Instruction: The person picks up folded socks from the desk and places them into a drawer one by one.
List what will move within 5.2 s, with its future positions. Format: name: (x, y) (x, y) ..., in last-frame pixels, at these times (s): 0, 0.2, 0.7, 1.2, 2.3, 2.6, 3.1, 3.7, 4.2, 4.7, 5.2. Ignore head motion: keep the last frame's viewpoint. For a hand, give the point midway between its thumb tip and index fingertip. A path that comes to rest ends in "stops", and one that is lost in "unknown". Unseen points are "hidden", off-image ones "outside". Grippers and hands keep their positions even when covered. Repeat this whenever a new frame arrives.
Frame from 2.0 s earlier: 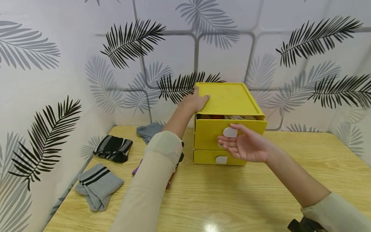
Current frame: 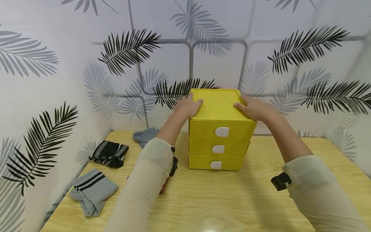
yellow middle drawer: (219, 148) (219, 148) (219, 148) (219, 147) (219, 151) (219, 156) (222, 162) (222, 169) (223, 171) stops
left hand: (197, 96) (196, 91) (220, 130) (218, 146) (220, 151) (222, 158) (225, 169) (224, 184) (226, 189) (229, 198) (181, 164)

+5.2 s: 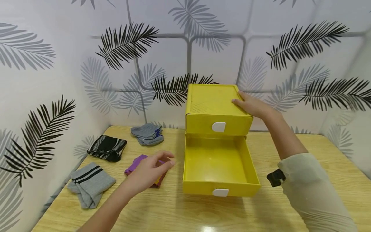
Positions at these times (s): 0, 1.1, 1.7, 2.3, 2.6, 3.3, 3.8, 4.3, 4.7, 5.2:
purple and orange striped socks: (139, 163) (156, 160) (156, 162) (155, 160) (156, 158) (162, 151) (167, 147) (194, 152) (213, 155) (227, 159)
left hand: (178, 159) (158, 155) (158, 156) (155, 153) (154, 151) (158, 145) (163, 140) (186, 144) (206, 148) (219, 153)

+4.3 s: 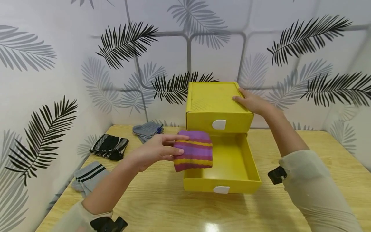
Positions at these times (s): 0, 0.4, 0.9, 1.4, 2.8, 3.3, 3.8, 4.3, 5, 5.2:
purple and orange striped socks: (194, 150) (213, 153) (227, 157) (233, 161) stops
grey socks with black stripes: (91, 179) (91, 179) (91, 179) (91, 179) (91, 179) (113, 175) (125, 172) (125, 173) (133, 167) (136, 163)
left hand: (187, 142) (206, 146) (219, 150) (226, 157) (116, 161) unknown

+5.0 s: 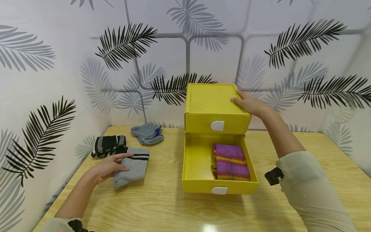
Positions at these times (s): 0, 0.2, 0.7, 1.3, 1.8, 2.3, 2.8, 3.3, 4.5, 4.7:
grey socks with black stripes: (132, 168) (135, 163) (147, 158) (168, 153) (194, 156) (204, 158) (203, 158) (199, 158) stops
left hand: (138, 157) (140, 153) (150, 148) (168, 144) (189, 145) (201, 149) (200, 148) (193, 145) (224, 184) (224, 184)

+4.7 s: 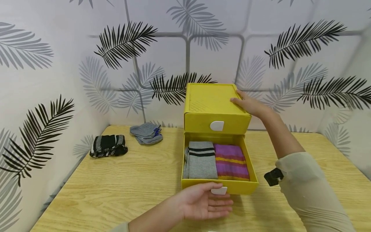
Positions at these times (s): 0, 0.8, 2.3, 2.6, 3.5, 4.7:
yellow middle drawer: (218, 168) (216, 162) (214, 142) stops
yellow bottom drawer: hidden hidden (220, 156) (220, 156) (212, 161) (213, 175)
left hand: (224, 184) (221, 170) (218, 144) (216, 155) (214, 163) (216, 187)

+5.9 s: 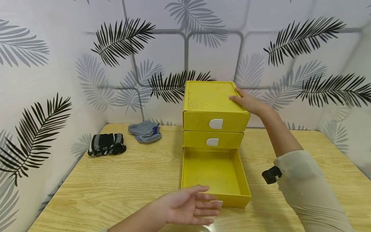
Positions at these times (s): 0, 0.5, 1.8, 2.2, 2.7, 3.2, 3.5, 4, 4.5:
grey socks with blue pattern: (145, 131) (145, 131) (158, 142) (158, 142) (160, 144) (160, 145) (161, 147) (160, 150) (170, 162)
left hand: (212, 186) (170, 132) (157, 134) (159, 138) (159, 139) (162, 138) (162, 140) (160, 142) (170, 150)

